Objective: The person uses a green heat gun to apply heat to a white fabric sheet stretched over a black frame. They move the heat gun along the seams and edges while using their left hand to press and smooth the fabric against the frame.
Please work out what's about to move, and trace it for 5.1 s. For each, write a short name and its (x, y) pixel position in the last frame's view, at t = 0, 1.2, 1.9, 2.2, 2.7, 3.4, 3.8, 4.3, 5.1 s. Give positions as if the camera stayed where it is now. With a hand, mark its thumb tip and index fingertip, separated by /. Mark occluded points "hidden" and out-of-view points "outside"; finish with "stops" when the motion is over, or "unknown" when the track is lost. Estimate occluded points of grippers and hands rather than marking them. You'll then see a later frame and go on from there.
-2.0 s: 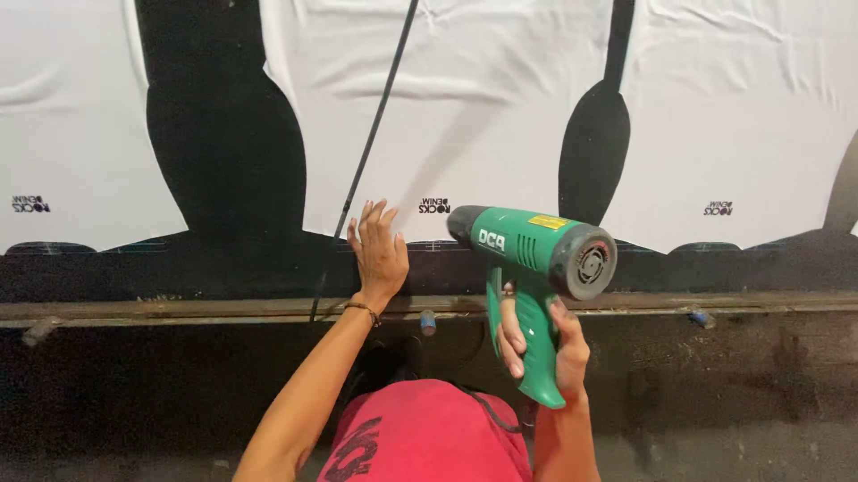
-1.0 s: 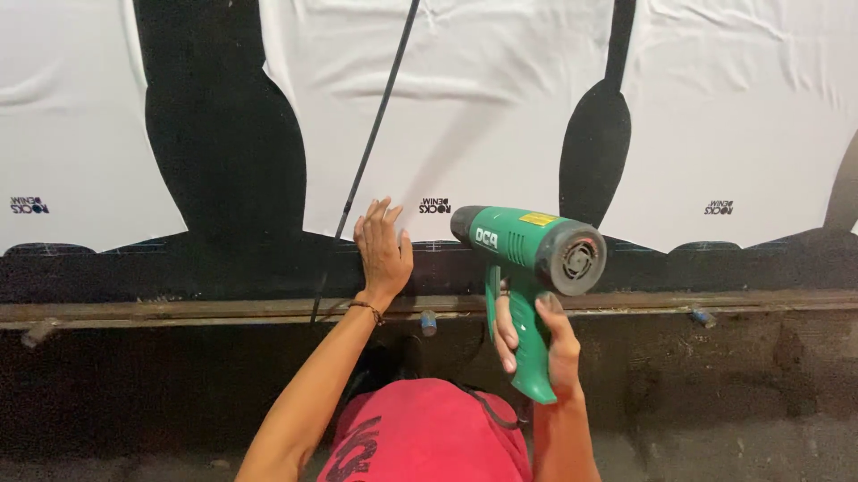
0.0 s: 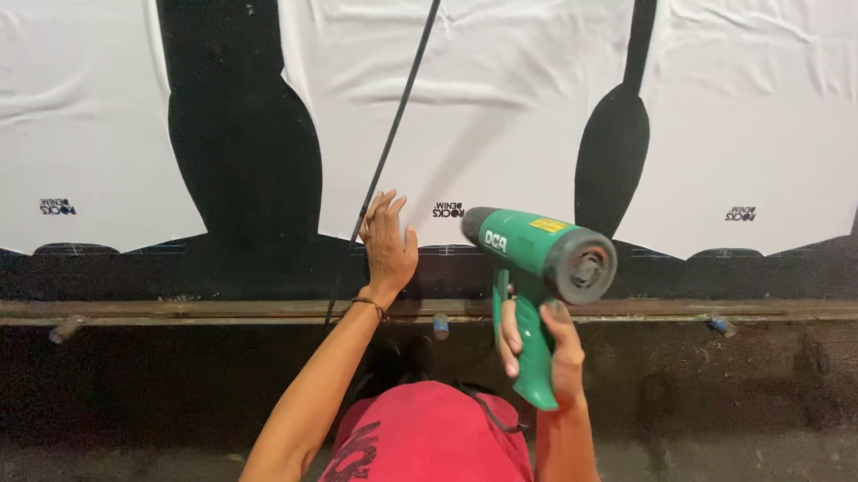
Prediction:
green heat gun: (536, 276) outside outside outside outside outside outside outside outside
black power cord: (385, 155) outside outside outside (795, 182) (707, 151) stops
left hand: (409, 230)/(404, 198) outside outside outside (793, 249)/(796, 230) (701, 219)/(711, 193) (704, 246)/(723, 228) (712, 243)/(724, 225) (713, 244)/(722, 227)
right hand: (543, 306)/(509, 288) outside outside outside outside outside outside outside outside

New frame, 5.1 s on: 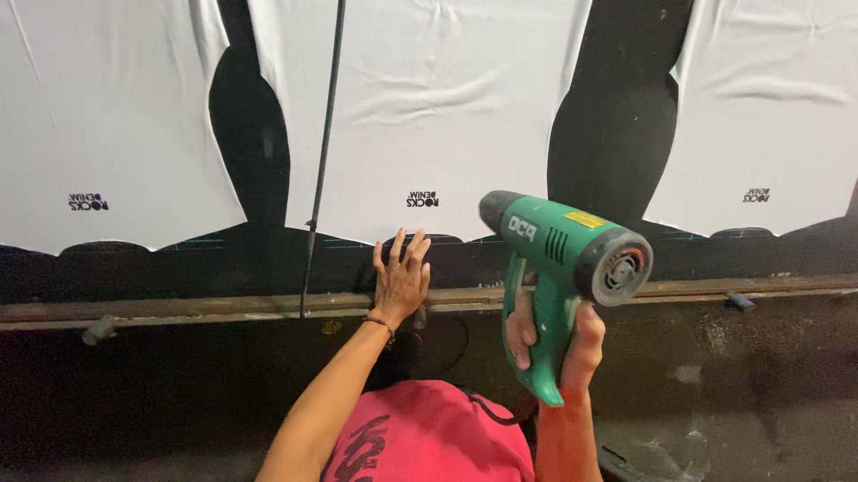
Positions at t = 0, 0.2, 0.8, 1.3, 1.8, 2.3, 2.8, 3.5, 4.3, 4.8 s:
green heat gun: (559, 270) (571, 269) (560, 267) (516, 268) (506, 260) (545, 265) (593, 271) (629, 282) (508, 270) (517, 263)
left hand: (426, 263)/(427, 242) (426, 262)/(427, 242) (424, 264)/(425, 241) (397, 252)/(385, 231) (398, 235)/(390, 209) (421, 261)/(428, 241) (423, 263)/(429, 240) (423, 251)/(434, 231) (399, 242)/(391, 218) (399, 231)/(394, 205)
right hand: (583, 304)/(536, 267) (589, 309)/(546, 270) (593, 307)/(541, 269) (548, 300)/(497, 283) (547, 285)/(485, 279) (568, 308)/(520, 278) (639, 340)/(563, 291) (675, 370)/(597, 304) (534, 302)/(483, 288) (550, 289)/(490, 278)

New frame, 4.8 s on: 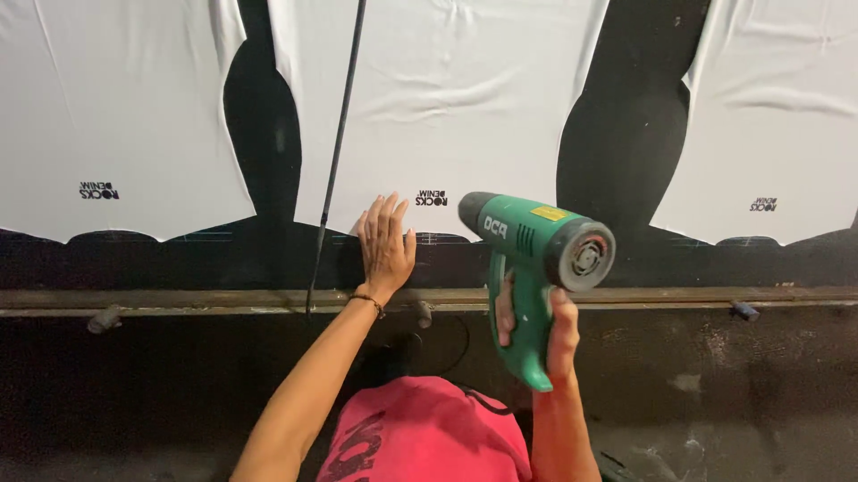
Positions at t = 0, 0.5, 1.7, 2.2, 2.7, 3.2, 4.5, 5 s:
green heat gun: (535, 261) (534, 270) (604, 279) (596, 275) (532, 262) (535, 260) (457, 242) (138, 290)
black power cord: (337, 155) (337, 155) (337, 155) (337, 155) (337, 155) (337, 155) (307, 125) (106, 129)
left hand: (411, 228)/(408, 202) (413, 230)/(408, 200) (444, 247)/(452, 211) (442, 242)/(446, 208) (416, 240)/(416, 212) (420, 239)/(420, 214) (331, 187)/(285, 141) (92, 235)/(34, 183)
right hand: (569, 288)/(507, 276) (568, 295)/(508, 286) (636, 337)/(573, 290) (610, 320)/(564, 281) (576, 287)/(512, 277) (568, 286)/(507, 278) (409, 293)/(410, 258) (99, 336)/(81, 319)

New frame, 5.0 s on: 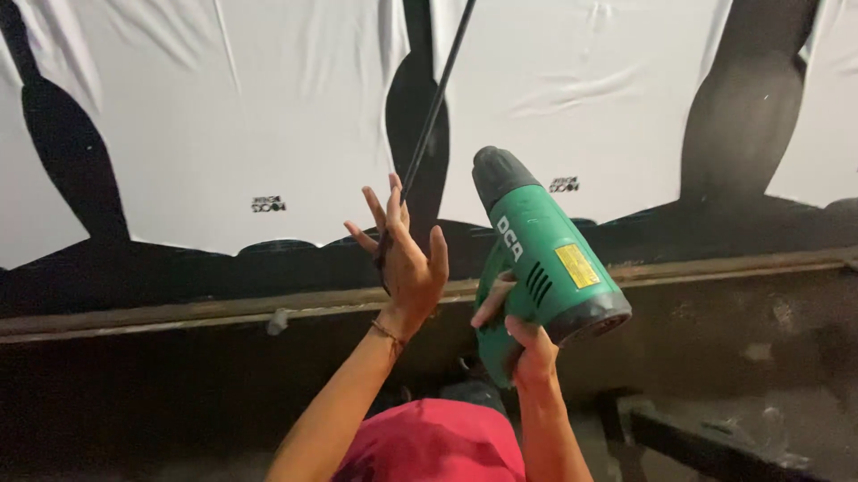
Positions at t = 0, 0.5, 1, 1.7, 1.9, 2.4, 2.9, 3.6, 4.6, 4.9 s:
green heat gun: (540, 261) (456, 288) (316, 309) outside (33, 332) (43, 295) (124, 272) (114, 266) (123, 267) (129, 264)
black power cord: (425, 137) (329, 173) (196, 195) outside (16, 190) (94, 167) stops
left hand: (438, 226)/(397, 186) (351, 269)/(283, 233) (201, 293)/(122, 266) outside outside (134, 248)/(97, 207) (175, 245)/(154, 213) (177, 244)/(157, 225) (137, 239)/(127, 219) (160, 245)/(150, 226)
right hand: (511, 302)/(481, 291) (428, 358)/(410, 343) (287, 381)/(282, 373) outside/(4, 327) (13, 372)/(34, 326) (54, 318)/(37, 330) (119, 301)/(114, 286) (111, 292)/(106, 291) (127, 294)/(114, 274) (134, 293)/(119, 276)

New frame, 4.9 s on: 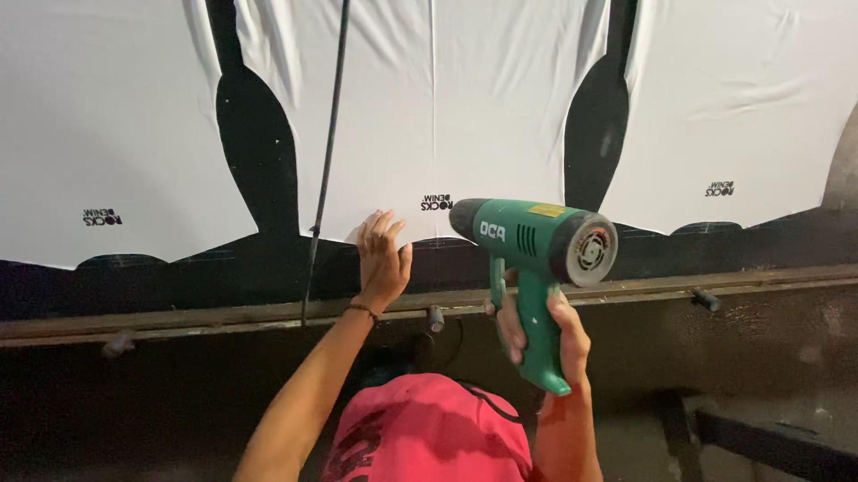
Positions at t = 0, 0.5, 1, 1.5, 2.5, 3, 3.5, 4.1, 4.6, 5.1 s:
green heat gun: (535, 265) (551, 262) (544, 266) (551, 269) (560, 285) (571, 287) (635, 300) (572, 295) (560, 287) (550, 290)
left hand: (409, 243)/(405, 223) (390, 237)/(390, 216) (396, 239)/(395, 220) (422, 239)/(422, 219) (434, 251)/(438, 237) (437, 251)/(446, 229) (450, 253)/(461, 220) (418, 229)/(413, 196) (419, 230)/(415, 201) (408, 236)/(412, 214)
right hand: (558, 294)/(510, 276) (568, 294)/(520, 275) (565, 296)/(521, 283) (563, 295)/(526, 282) (586, 313)/(539, 300) (594, 319)/(543, 311) (644, 351)/(591, 297) (597, 333)/(540, 304) (569, 337)/(523, 296) (577, 333)/(520, 306)

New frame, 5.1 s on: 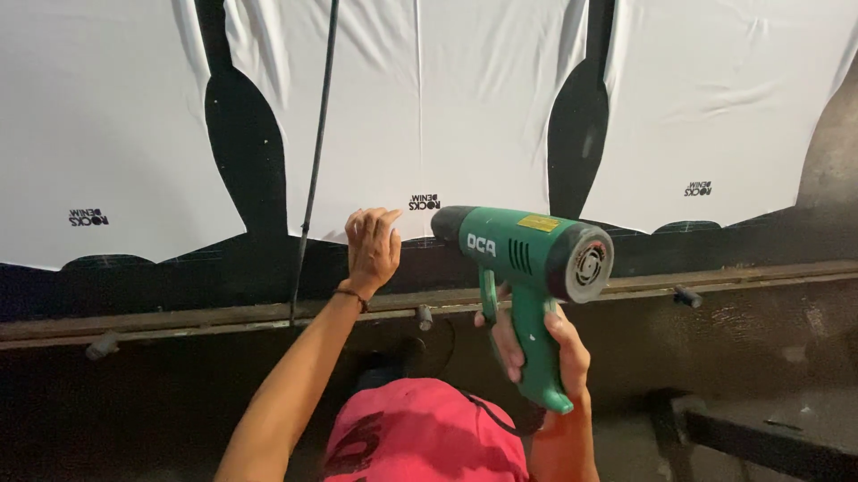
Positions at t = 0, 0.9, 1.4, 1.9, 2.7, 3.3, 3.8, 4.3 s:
green heat gun: (527, 273) (525, 266) (521, 270) (538, 260) (549, 240) (413, 243) (12, 358) outside
black power cord: (316, 161) (316, 161) (316, 161) (316, 161) (316, 161) (268, 135) (89, 179) outside
left hand: (395, 231)/(399, 210) (398, 234)/(403, 223) (399, 231)/(403, 215) (420, 242)/(435, 218) (360, 215)/(352, 183) (258, 217)/(226, 188) outside outside
right hand: (553, 313)/(499, 290) (526, 307)/(503, 276) (534, 302)/(495, 288) (545, 288)/(511, 272) (529, 294)/(513, 257) (391, 317)/(382, 264) outside/(7, 369) outside

